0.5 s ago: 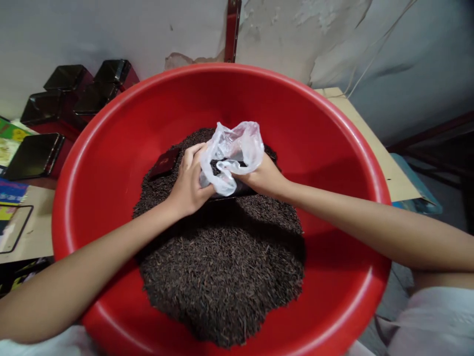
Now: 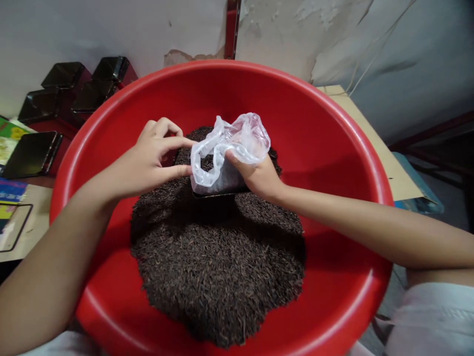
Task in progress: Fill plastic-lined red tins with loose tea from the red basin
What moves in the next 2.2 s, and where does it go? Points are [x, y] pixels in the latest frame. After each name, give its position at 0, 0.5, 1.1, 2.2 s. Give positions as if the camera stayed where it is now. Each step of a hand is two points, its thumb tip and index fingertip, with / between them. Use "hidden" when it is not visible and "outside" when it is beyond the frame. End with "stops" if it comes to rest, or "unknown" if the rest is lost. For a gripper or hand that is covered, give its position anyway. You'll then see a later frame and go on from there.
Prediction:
red tea tin: [220, 182] [212, 197] [220, 185] [222, 191]
clear plastic liner bag: [230, 153] [219, 171] [234, 161] [224, 179]
left hand: [200, 174]/[200, 152] [212, 174]/[212, 151] [228, 189]/[237, 181] [221, 170]/[218, 167]
right hand: [224, 150]/[225, 144] [212, 201]/[211, 172] [231, 159]/[232, 171] [220, 168]/[223, 169]

